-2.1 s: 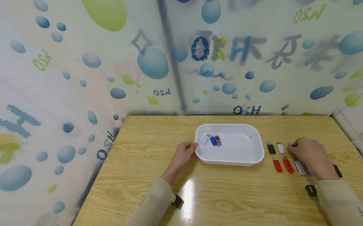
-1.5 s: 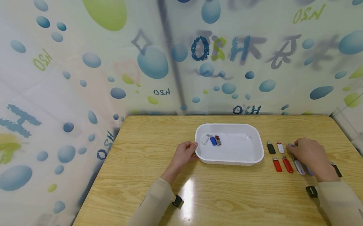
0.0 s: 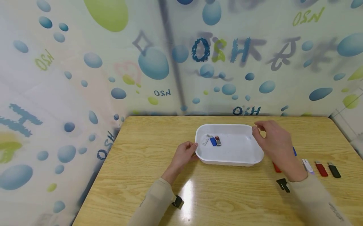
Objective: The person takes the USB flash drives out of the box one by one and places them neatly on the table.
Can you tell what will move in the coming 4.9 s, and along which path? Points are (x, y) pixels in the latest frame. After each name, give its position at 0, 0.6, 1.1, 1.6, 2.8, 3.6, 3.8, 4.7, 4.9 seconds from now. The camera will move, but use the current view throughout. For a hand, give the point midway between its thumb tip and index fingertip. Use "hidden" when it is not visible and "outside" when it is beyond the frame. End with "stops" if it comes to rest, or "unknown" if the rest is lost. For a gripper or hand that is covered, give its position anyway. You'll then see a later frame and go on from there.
red and silver swivel USB drive: (218, 141) (218, 141) (218, 141) (218, 141) (218, 142) (216, 139) (216, 139) (223, 130) (227, 127)
right hand: (253, 127) (231, 128) (221, 132) (219, 136) (215, 138) (214, 140) (215, 140) (221, 134) (225, 132)

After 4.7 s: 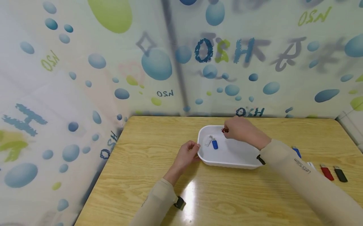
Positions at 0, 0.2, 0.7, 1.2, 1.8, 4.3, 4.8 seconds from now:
red and silver swivel USB drive: (225, 131) (230, 128) (250, 125) (277, 127) (301, 131) (309, 155) (309, 154)
right hand: (224, 135) (227, 133) (246, 130) (272, 132) (297, 135) (310, 153) (302, 135)

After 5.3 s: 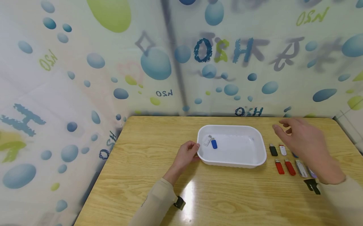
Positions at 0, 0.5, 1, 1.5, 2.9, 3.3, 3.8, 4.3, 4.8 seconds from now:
blue USB drive: (214, 143) (214, 143) (214, 143) (214, 143) (214, 144) (213, 141) (214, 140) (218, 133) (233, 131)
right hand: (274, 127) (244, 122) (220, 123) (209, 130) (210, 145) (211, 144) (212, 142) (215, 137) (229, 133)

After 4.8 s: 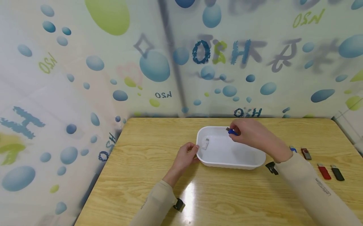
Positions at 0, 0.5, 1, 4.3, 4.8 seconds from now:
blue USB drive: (232, 132) (250, 131) (273, 131) hidden hidden
right hand: (228, 134) (245, 135) (268, 135) unknown

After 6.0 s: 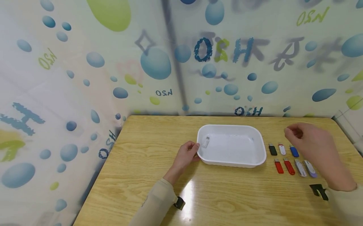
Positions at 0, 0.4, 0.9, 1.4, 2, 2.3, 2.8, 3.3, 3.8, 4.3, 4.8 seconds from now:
right hand: (283, 133) (257, 130) (232, 131) (215, 130) (206, 135) (205, 136) (203, 140) (202, 142) (206, 143) (207, 142) (210, 142)

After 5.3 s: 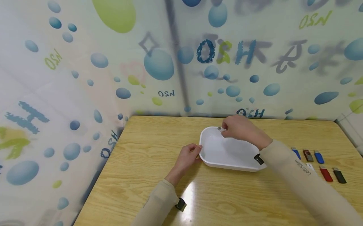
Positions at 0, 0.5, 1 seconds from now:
white USB drive: (222, 130) (239, 129) (273, 128)
right hand: (221, 133) (236, 131) (268, 132)

